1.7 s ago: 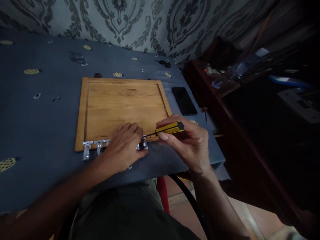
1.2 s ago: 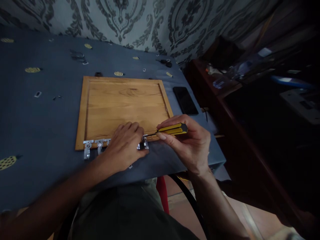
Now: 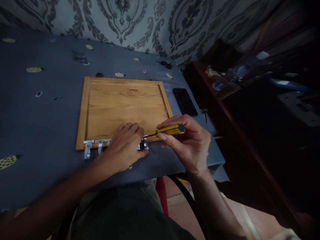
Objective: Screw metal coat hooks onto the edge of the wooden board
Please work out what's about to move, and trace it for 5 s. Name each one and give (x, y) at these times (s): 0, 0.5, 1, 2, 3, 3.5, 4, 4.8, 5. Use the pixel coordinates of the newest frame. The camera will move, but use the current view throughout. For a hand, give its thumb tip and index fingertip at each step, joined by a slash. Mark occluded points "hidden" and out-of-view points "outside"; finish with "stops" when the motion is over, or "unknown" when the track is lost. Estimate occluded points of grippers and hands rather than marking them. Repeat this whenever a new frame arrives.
yellow and black screwdriver: (167, 131) (178, 131) (172, 132) (168, 135) (172, 130) (170, 129) (167, 131) stops
right hand: (152, 135)/(162, 131) (170, 133)/(173, 130) (163, 133)/(167, 132) (156, 136)/(158, 133) (162, 129)/(165, 132) (154, 132)/(162, 129) (158, 134)/(158, 130) (156, 133)/(160, 129) (158, 134)/(156, 126)

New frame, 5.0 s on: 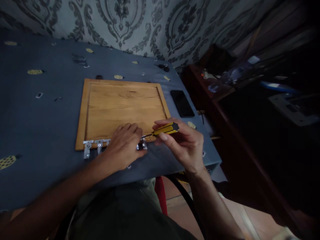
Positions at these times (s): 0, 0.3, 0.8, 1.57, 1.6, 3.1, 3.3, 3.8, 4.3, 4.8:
yellow and black screwdriver: (163, 130) (163, 130) (162, 130) (171, 129) (170, 128) (163, 129) (173, 128) (174, 132) (168, 129) (167, 130)
right hand: (155, 132)/(154, 126) (151, 133)/(154, 130) (148, 134)/(153, 131) (164, 129)/(166, 130) (163, 128)/(166, 130) (149, 133)/(153, 130) (163, 127)/(165, 127) (165, 132)/(167, 130) (159, 129)/(161, 129) (152, 134)/(160, 125)

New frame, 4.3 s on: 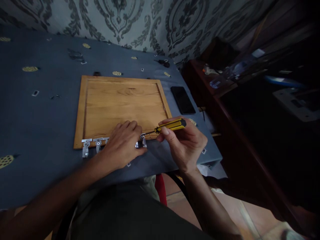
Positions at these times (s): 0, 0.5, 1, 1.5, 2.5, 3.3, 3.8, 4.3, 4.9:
yellow and black screwdriver: (167, 127) (167, 127) (166, 128) (179, 132) (171, 131) (166, 128) (165, 130) (171, 130) (167, 126)
right hand: (158, 126)/(161, 126) (152, 131)/(160, 122) (154, 130)/(156, 128) (167, 129)/(167, 128) (157, 130)/(163, 130) (158, 126)/(162, 128) (159, 131)/(157, 126) (163, 129)/(161, 128) (160, 126)/(160, 126)

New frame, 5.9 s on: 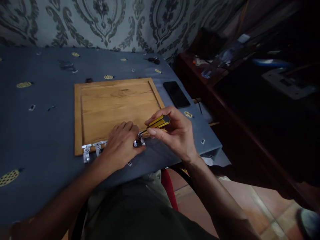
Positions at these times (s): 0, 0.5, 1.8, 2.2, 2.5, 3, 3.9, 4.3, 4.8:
right hand: (145, 131)/(150, 121) (150, 129)/(152, 120) (149, 130)/(151, 128) (150, 130)/(148, 126) (144, 126)/(153, 127) (148, 127)/(150, 124) (143, 123)/(147, 127) (149, 125)/(145, 120) (146, 121)/(148, 124)

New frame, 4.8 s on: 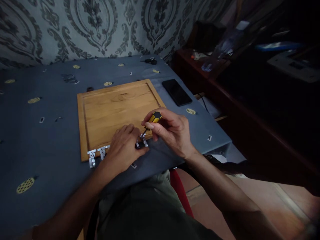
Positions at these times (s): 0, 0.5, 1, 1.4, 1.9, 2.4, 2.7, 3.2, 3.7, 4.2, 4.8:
yellow and black screwdriver: (153, 121) (151, 119) (154, 121) (164, 120) (162, 120) (159, 121) (158, 121) (155, 124) (156, 127) (151, 127) (150, 129)
right hand: (142, 124)/(146, 126) (139, 122)/(145, 124) (147, 119)/(147, 122) (165, 113)/(159, 118) (162, 115)/(157, 119) (158, 117)/(154, 121) (156, 119)/(153, 121) (154, 127)/(150, 119) (151, 129)/(149, 125) (142, 130)/(143, 130) (141, 137)/(142, 135)

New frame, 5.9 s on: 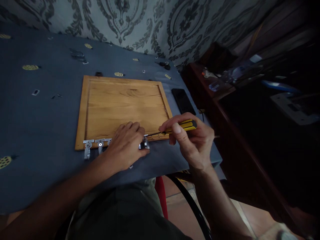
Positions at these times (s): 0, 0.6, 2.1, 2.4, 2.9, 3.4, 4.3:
yellow and black screwdriver: (182, 126) (172, 127) (181, 131) (179, 129) (172, 130) (171, 125) (171, 122)
right hand: (169, 124)/(167, 128) (158, 127)/(159, 131) (169, 129)/(166, 133) (165, 127)/(162, 133) (158, 132)/(157, 134) (158, 129)/(157, 131) (160, 118)/(158, 125)

